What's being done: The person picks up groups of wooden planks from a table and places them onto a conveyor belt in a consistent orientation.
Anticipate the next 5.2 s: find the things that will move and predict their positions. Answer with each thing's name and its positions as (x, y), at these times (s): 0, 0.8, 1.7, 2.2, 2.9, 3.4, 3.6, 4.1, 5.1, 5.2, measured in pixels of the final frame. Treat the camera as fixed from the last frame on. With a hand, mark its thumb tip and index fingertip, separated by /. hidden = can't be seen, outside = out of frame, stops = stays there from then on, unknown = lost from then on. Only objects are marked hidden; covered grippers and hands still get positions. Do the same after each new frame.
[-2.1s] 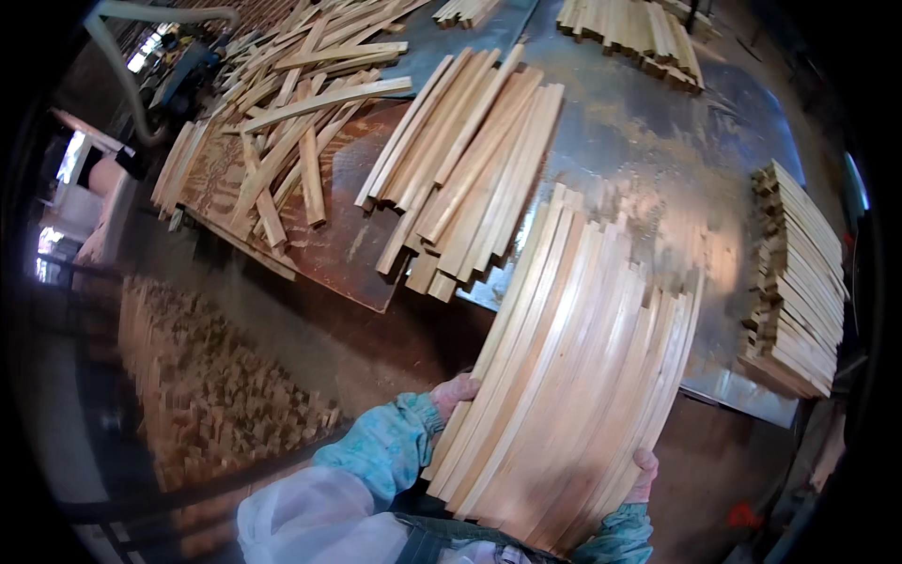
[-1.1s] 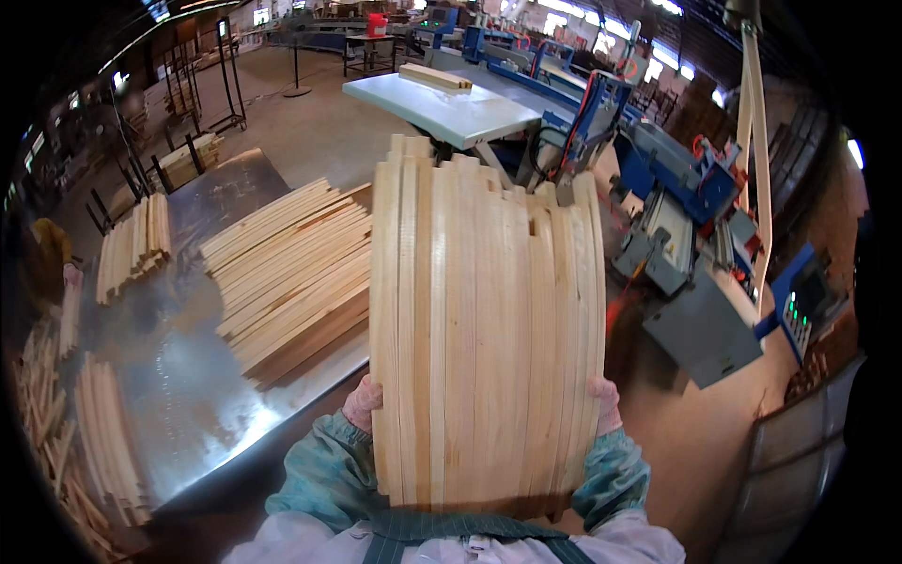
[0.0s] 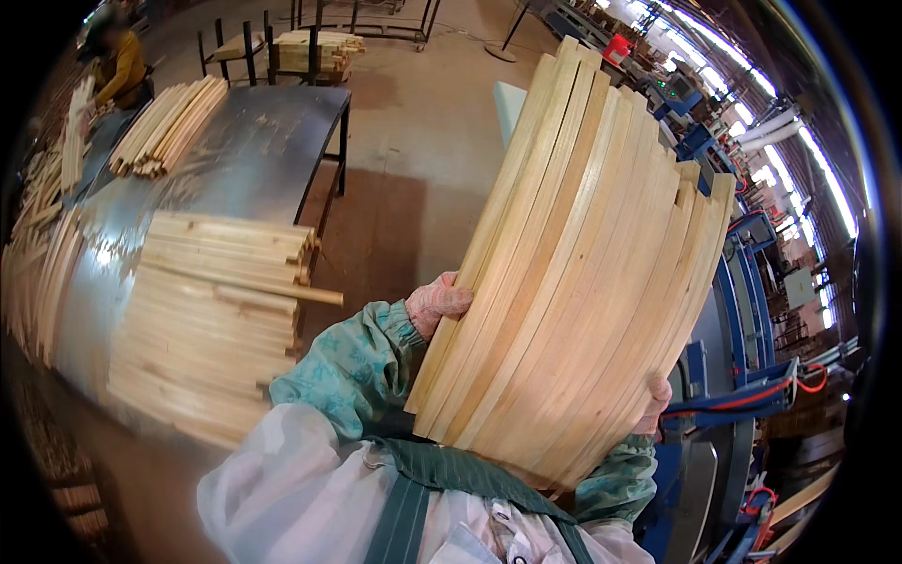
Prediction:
bundle of wooden planks: (571, 282) (609, 169) (497, 14) (538, 29) (602, 74) (634, 116) (647, 146) (669, 176) (666, 170) (664, 166)
left hand: (470, 300)/(495, 290) (547, 140)/(566, 156) (447, 9)/(459, 15) (490, 12)/(501, 22) (585, 63)/(588, 75) (635, 133)/(628, 145) (653, 170)/(648, 180) (666, 189)/(673, 193) (664, 188)/(669, 214) (662, 183)/(668, 209)
right hand: (664, 382)/(630, 345) (680, 253)/(667, 257) (537, 39)/(529, 39) (557, 52)/(561, 51) (586, 73)/(599, 90) (605, 97)/(609, 123) (615, 130)/(617, 153) (636, 168)/(632, 187) (643, 156)/(637, 174) (641, 152)/(635, 171)

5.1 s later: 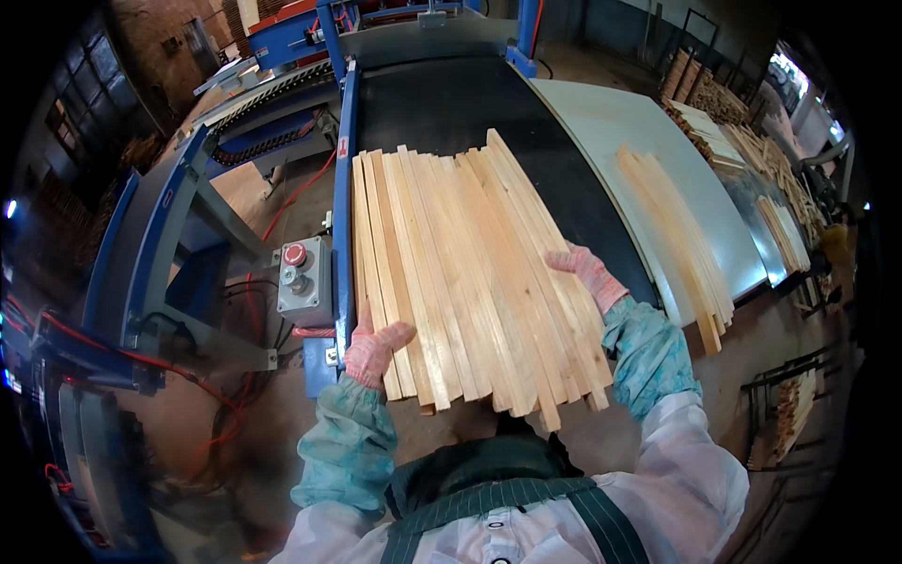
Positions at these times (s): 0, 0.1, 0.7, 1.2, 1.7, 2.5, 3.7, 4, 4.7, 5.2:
bundle of wooden planks: (472, 275) (487, 276) (640, 232) (587, 246) (582, 240) (576, 236) (689, 164) stops
narrow wooden plank: hidden hidden hidden hidden (643, 245) (644, 256) (682, 248) (681, 285) (715, 393) (738, 384)
left hand: (400, 327)/(375, 298) (411, 332)/(380, 303) (597, 291)/(547, 258) (549, 220)/(513, 187) (540, 197)/(507, 165) (584, 246)/(571, 210) (319, 274)/(291, 254) (580, 268)/(566, 230) (759, 407)/(760, 367) (777, 358)/(768, 350)
right hand: (553, 256)/(539, 250) (560, 259)/(546, 248) (693, 241)/(675, 228) (632, 249)/(633, 232) (644, 258)/(656, 229) (651, 286)/(653, 273) (705, 315)/(699, 293) (707, 383)/(720, 348) (677, 439)/(680, 415) (714, 439)/(712, 423)

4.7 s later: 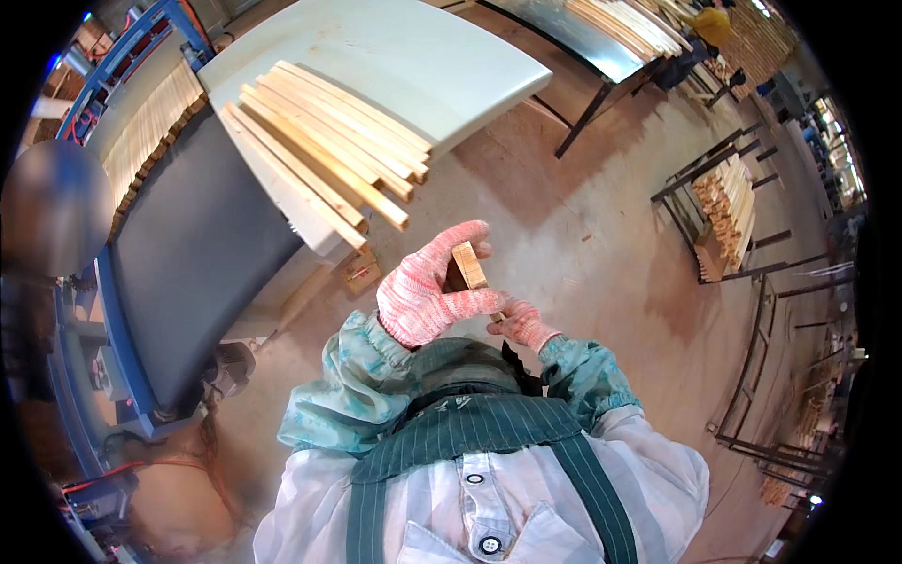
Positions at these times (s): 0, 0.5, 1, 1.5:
narrow wooden plank: (474, 275) (503, 251) (493, 284) (442, 254)
left hand: (491, 306)/(479, 231) (506, 202)/(490, 194) (352, 267)/(372, 241) (307, 264)/(322, 235)
right hand: (489, 334)/(485, 301) (546, 319)/(540, 295) (583, 310)/(595, 285) (559, 268)/(566, 235)

